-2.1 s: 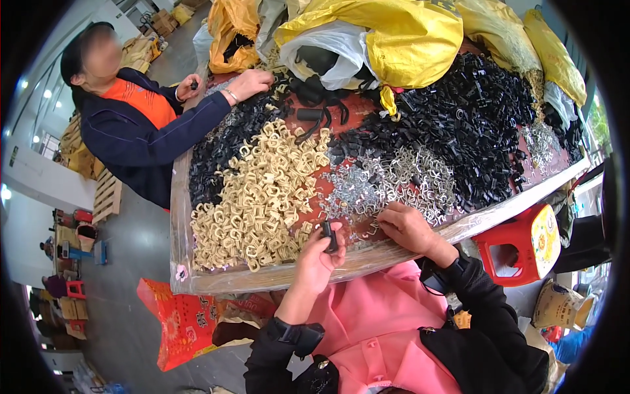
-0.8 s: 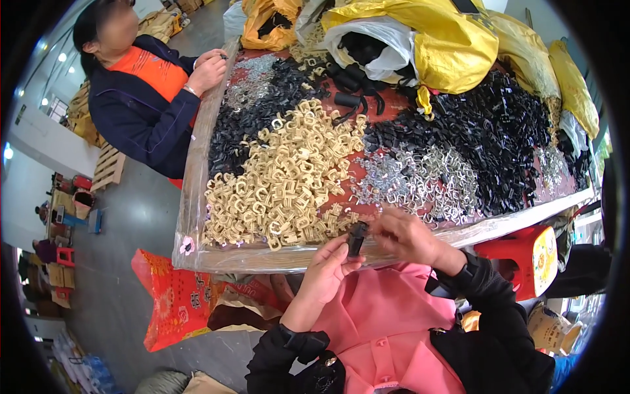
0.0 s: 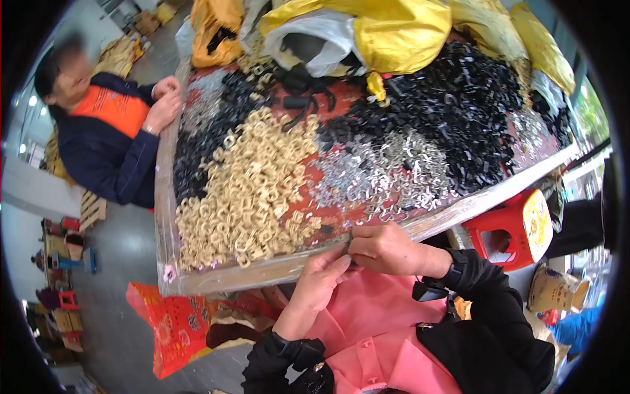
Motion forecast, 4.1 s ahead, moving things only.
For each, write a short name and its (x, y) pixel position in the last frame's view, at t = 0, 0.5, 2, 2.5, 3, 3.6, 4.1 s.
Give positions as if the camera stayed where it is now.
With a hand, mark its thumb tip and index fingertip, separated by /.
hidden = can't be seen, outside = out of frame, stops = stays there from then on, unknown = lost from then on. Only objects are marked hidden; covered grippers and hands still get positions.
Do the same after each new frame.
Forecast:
black plastic core piece: (349, 250) (353, 237) (349, 239) (347, 242) (354, 246) (357, 246) (335, 242)
small silver metal clip: hidden hidden (362, 231) (362, 241) (359, 252) hidden hidden
left hand: (346, 257)/(354, 246) (343, 246)/(348, 238) (339, 252)/(346, 238) (337, 252)/(348, 240) (344, 258)/(352, 245) (350, 258)/(357, 247) (331, 254)/(336, 243)
right hand: (359, 257)/(363, 252) (423, 182)/(427, 182) (369, 233)/(366, 231) (368, 246)/(372, 246) (366, 255)/(368, 249) (368, 263)/(372, 255) (415, 184)/(419, 176)

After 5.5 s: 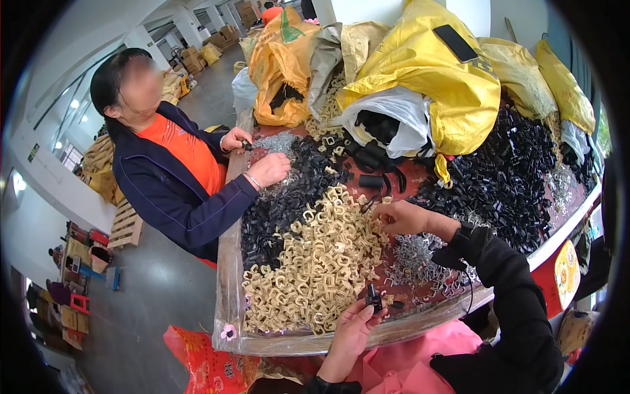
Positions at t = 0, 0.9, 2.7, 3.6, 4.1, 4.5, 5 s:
black plastic core piece: (373, 298) (401, 301) (401, 314) (406, 291) (390, 292) (389, 289) (398, 296)
beige plastic clip: (377, 219) (419, 295) (399, 318) hidden hidden (388, 290) (400, 303)
left hand: (368, 308)/(373, 299) (397, 312)/(399, 302) (395, 324)/(394, 309) (404, 295)/(408, 284) (392, 288)/(397, 281) (381, 292)/(394, 286) (395, 304)/(395, 292)
right hand: (386, 232)/(375, 222) (422, 294)/(421, 293) (410, 326)/(413, 314) (419, 300)/(418, 289) (420, 291)/(421, 280) (402, 311)/(402, 298) (415, 316)/(412, 306)

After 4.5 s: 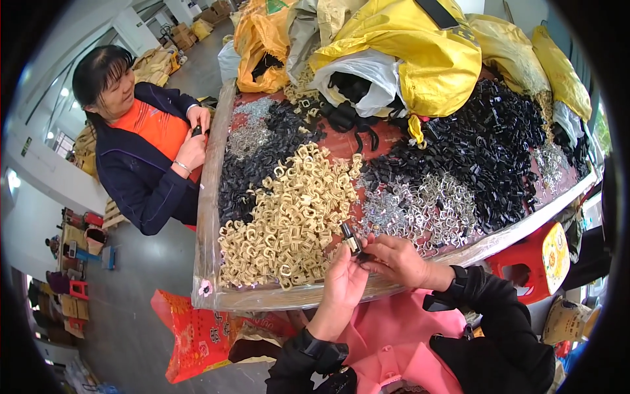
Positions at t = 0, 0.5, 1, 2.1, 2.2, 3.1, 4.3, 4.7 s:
black plastic core piece: (353, 243) (362, 251) (377, 256) (342, 241) (334, 236) (350, 256) (377, 251) (380, 260)
beige plastic clip: (352, 244) (364, 258) hidden (340, 245) (331, 239) (346, 261) (376, 257) (363, 254)
left hand: (344, 245)/(358, 240) (359, 258)/(360, 246) (366, 266)/(374, 255) (338, 249)/(342, 240) (330, 241)/(332, 231) (347, 267)/(344, 256) (371, 264)/(368, 249) (372, 267)/(374, 252)
right hand: (368, 268)/(367, 253) (380, 273)/(377, 262) (382, 269)/(384, 254) (366, 146)/(366, 137) (362, 130)/(361, 120) (370, 246)/(352, 226) (380, 265)/(388, 271) (385, 273)/(389, 254)

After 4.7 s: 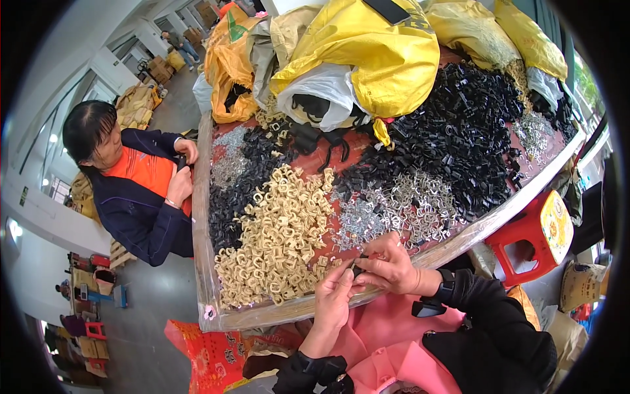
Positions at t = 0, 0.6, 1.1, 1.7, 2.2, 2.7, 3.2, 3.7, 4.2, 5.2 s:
black plastic core piece: (356, 266) (351, 269) (316, 253) (304, 257) (360, 280) hidden hidden hidden hidden hidden
beige plastic clip: (342, 262) (326, 260) (315, 258) (304, 255) hidden hidden hidden hidden hidden hidden
black cylindrical housing: hidden hidden (337, 137) (350, 181) (383, 274) (380, 279) (373, 268) (397, 282) (398, 277) (484, 259)
left hand: (350, 274)/(352, 259) (345, 274)/(348, 261) (305, 261)/(310, 253) (293, 262)/(296, 253) (357, 282)/(361, 270) (364, 282)/(368, 272) (362, 269)/(359, 253) (379, 273)/(366, 247) (389, 274)/(377, 244) (338, 276)/(341, 261)
right hand: (362, 278)/(361, 260) (359, 276)/(353, 255) (338, 145)/(341, 135) (350, 194)/(344, 173) (388, 287)/(373, 263) (391, 289)/(375, 269) (376, 284)/(364, 254) (400, 313)/(366, 271) (400, 309)/(373, 268) (483, 269)/(474, 251)

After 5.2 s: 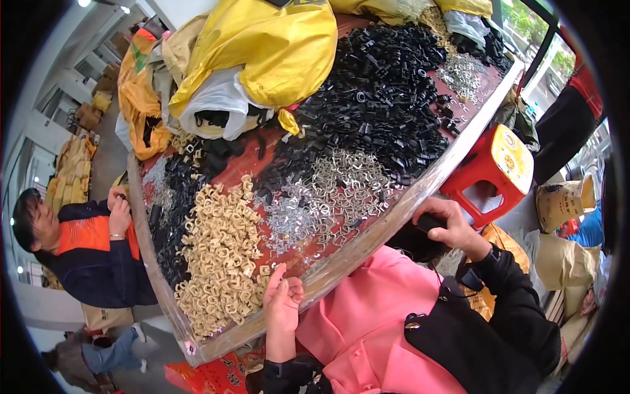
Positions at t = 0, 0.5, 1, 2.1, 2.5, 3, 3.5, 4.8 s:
black cylindrical housing: (431, 224) (449, 236) hidden hidden hidden hidden hidden hidden
black plastic core piece: hidden hidden hidden hidden (286, 180) (301, 248) hidden (300, 266)
left hand: (283, 282)/(283, 266) (281, 280)/(283, 265) (281, 263)/(281, 251) (317, 119)/(313, 113) (279, 175)/(286, 173) (298, 245)/(301, 238) (293, 251)/(283, 247) (313, 260)/(310, 256)
right hand: (432, 236)/(419, 218) (461, 200)/(430, 218) (442, 239)/(443, 235) (389, 209)/(383, 200) (360, 225)/(352, 216) (323, 241)/(310, 227) (330, 234)/(329, 231) (311, 251)/(308, 251)

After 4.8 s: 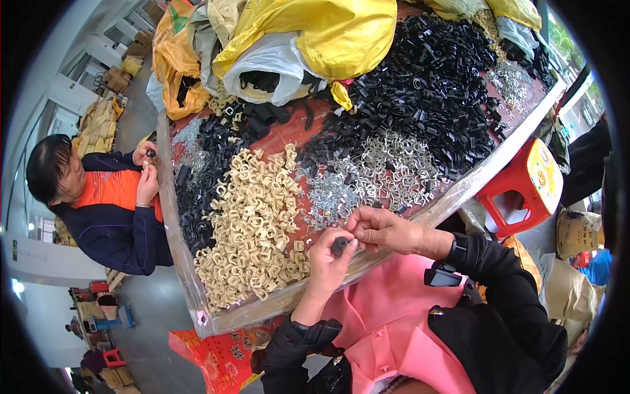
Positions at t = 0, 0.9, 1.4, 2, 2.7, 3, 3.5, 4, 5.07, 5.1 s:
black plastic core piece: (340, 246) (356, 240) (367, 251) (367, 252) (359, 237) (350, 236) (359, 234) (349, 228) (353, 248) (353, 249)
small silver metal clip: hidden hidden hidden hidden hidden (389, 184) (370, 236) (363, 240) hidden hidden
left hand: (355, 242)/(352, 237) (349, 245)/(358, 229) (364, 257)/(371, 242) (366, 255)/(374, 245) (352, 246)/(358, 236) (343, 243)/(350, 234) (350, 244)/(358, 230) (345, 238)/(350, 228) (346, 260)/(351, 244) (346, 260)/(352, 244)
right hand: (356, 233)/(352, 232) (374, 246)/(373, 240) (378, 260)/(375, 256) (377, 255)/(375, 252) (403, 183)/(402, 175) (389, 186)/(393, 186) (375, 233)/(376, 239) (370, 239)/(373, 231) (370, 257)/(371, 250) (370, 257)/(371, 251)

